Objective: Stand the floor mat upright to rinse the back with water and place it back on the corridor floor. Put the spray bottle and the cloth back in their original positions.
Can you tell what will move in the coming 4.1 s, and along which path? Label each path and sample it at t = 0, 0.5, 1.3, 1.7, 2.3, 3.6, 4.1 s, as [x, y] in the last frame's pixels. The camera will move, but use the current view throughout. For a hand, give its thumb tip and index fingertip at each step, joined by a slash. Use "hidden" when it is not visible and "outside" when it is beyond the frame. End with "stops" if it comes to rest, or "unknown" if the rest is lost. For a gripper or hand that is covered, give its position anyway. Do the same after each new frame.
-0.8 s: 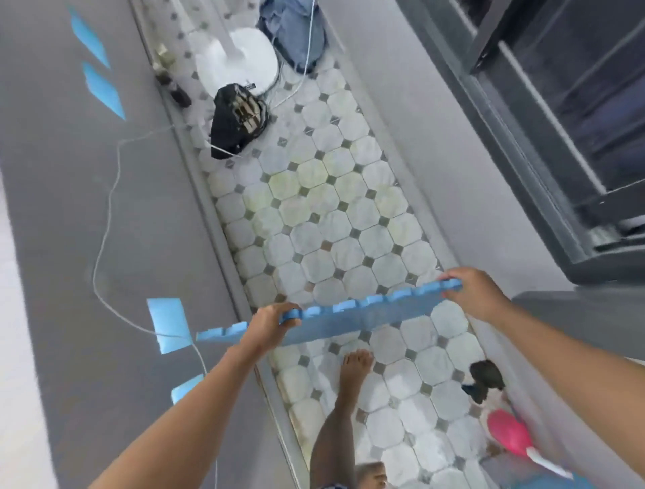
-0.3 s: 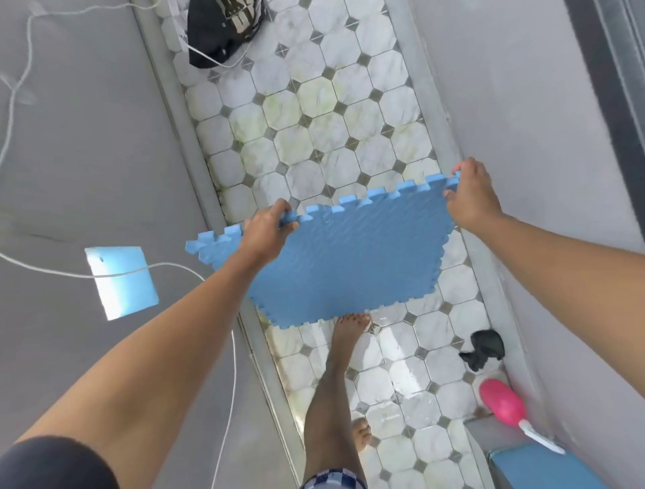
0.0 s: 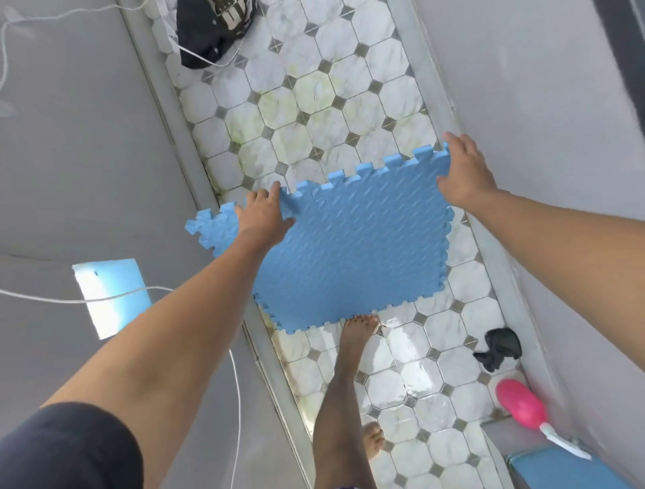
blue foam puzzle mat: [345, 244] [333, 224] [333, 224] [333, 224] [333, 224] hidden hidden
pink spray bottle: [524, 405] [524, 405] [524, 405] [516, 398] [542, 450] hidden hidden
dark grey cloth: [500, 347] [500, 347] [500, 347] [505, 347] [552, 416] hidden outside
left hand: [293, 218]/[275, 186] [338, 239]/[324, 205] [538, 418]/[528, 415] [510, 368]/[490, 360] [548, 443]/[540, 430] unknown
right hand: [445, 179]/[450, 135] [421, 276]/[428, 257] [572, 480]/[568, 481] [479, 417]/[486, 417] [572, 484]/[570, 482] unknown

